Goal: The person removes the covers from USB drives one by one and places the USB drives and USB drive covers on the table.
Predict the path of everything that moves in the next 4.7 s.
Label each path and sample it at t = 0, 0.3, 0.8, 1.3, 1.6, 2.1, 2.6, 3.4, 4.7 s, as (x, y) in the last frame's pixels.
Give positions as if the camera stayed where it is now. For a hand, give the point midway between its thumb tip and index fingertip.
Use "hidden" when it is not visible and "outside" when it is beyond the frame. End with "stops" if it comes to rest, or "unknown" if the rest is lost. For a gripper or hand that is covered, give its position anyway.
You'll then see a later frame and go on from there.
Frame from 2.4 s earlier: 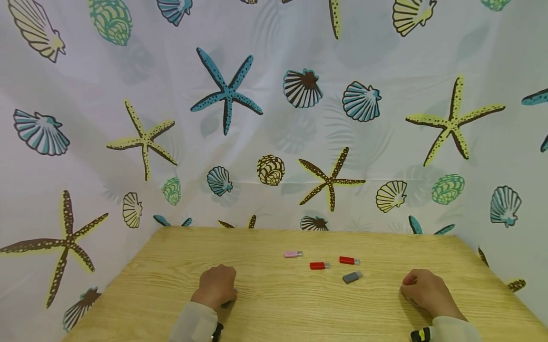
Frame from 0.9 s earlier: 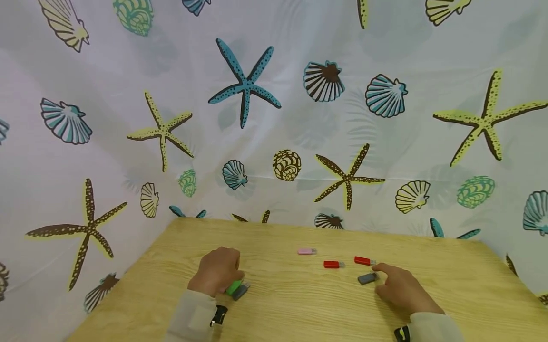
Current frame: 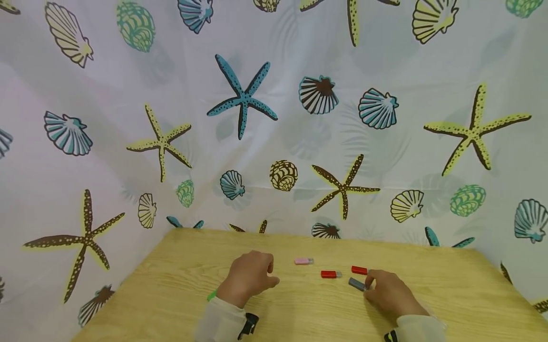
gray USB drive: (357, 284) (355, 287) (349, 290) (336, 291) (334, 295) (329, 309) (330, 314) (326, 310) (321, 312)
clear USB cover: hidden hidden hidden hidden (348, 300) (346, 314) (344, 317) hidden hidden
left hand: (275, 274) (284, 279) (292, 285) (311, 291) (319, 294) (330, 307) (330, 313) (325, 309) (325, 311)
right hand: (361, 284) (361, 287) (356, 292) (344, 293) (344, 296) (344, 310) (339, 313) (333, 311) (333, 313)

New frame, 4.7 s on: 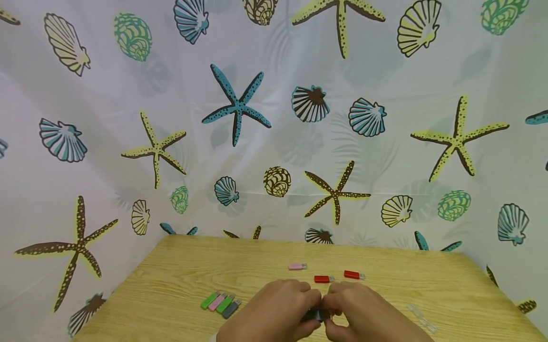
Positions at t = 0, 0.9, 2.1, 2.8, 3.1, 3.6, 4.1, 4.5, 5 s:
gray USB drive: (313, 314) (312, 308) (313, 314) (314, 316) (314, 313) (312, 313) (297, 306) (295, 303) (274, 296)
clear USB cover: hidden (325, 307) (328, 314) (329, 315) (329, 313) (338, 306) (346, 300) (353, 290) (379, 271)
left hand: (317, 313) (313, 306) (314, 314) (317, 316) (317, 315) (317, 313) (300, 305) (299, 303) (278, 296)
right hand: (325, 315) (322, 305) (323, 307) (324, 308) (323, 313) (315, 312) (345, 302) (346, 288) (370, 269)

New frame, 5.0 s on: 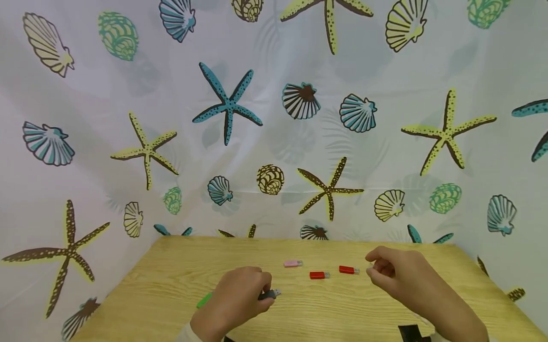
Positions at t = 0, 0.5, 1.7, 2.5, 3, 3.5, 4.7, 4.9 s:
gray USB drive: (268, 294) (251, 302) (245, 306) hidden hidden hidden (230, 310) (230, 310)
clear USB cover: (371, 266) (382, 269) hidden hidden hidden hidden hidden hidden
left hand: (272, 294) (252, 301) (243, 300) (244, 298) (239, 296) (244, 291) (312, 271) (316, 269)
right hand: (362, 265) (378, 266) (390, 284) (391, 285) (392, 286) (392, 285) (372, 279) (367, 282)

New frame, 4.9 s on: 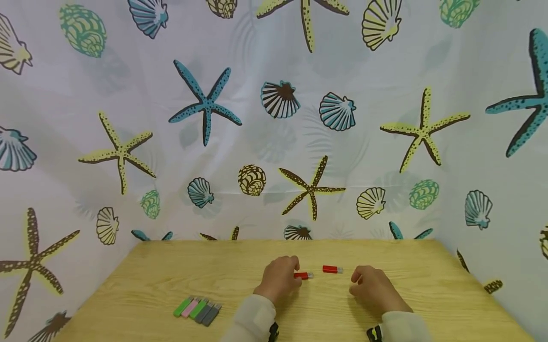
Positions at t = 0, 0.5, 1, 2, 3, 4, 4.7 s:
red USB drive: (301, 276) (303, 275) (304, 275) (294, 284) (284, 305) (288, 311) (289, 309)
clear USB cover: (311, 276) (311, 275) (310, 274) (305, 281) (300, 304) (304, 311) (305, 310)
left hand: (300, 270) (302, 271) (301, 273) (296, 279) (286, 300) (296, 311) (297, 310)
right hand: (350, 280) (345, 283) (344, 282) (321, 278) (292, 305) (296, 314) (299, 312)

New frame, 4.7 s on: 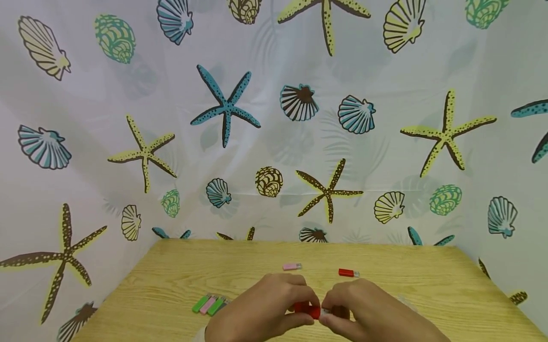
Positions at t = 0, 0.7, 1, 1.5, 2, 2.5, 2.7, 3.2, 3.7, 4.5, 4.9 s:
red USB drive: (309, 311) (303, 309) (292, 299) (284, 297) (279, 298) (260, 311) (255, 311) (248, 308) (247, 309) hidden hidden
clear USB cover: (325, 313) (327, 311) (332, 305) (337, 284) (361, 269) (368, 276) (375, 276) (384, 281) (389, 286) (392, 293) (392, 293)
left hand: (317, 312) (309, 307) (300, 299) (291, 297) (283, 297) (262, 309) (257, 308) (246, 303) (245, 304) (247, 300) (244, 300)
right hand: (319, 313) (322, 312) (328, 303) (332, 279) (356, 265) (361, 271) (368, 272) (379, 277) (385, 281) (386, 286) (387, 286)

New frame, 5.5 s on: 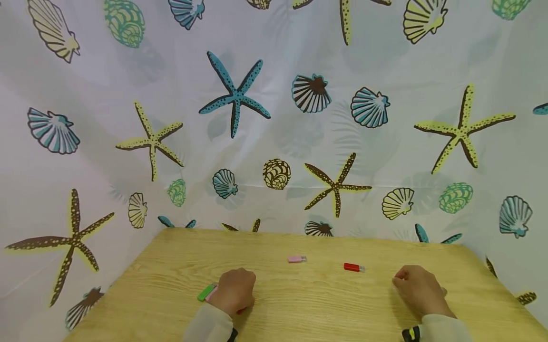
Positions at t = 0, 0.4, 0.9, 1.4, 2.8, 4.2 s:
red USB drive: (352, 267) (352, 267) (350, 268) (352, 269) (344, 284) (303, 277)
left hand: (250, 289) (253, 288) (259, 289) (262, 289) (272, 289) (308, 278)
right hand: (388, 275) (360, 264) (352, 267) (354, 269) (344, 283) (313, 276)

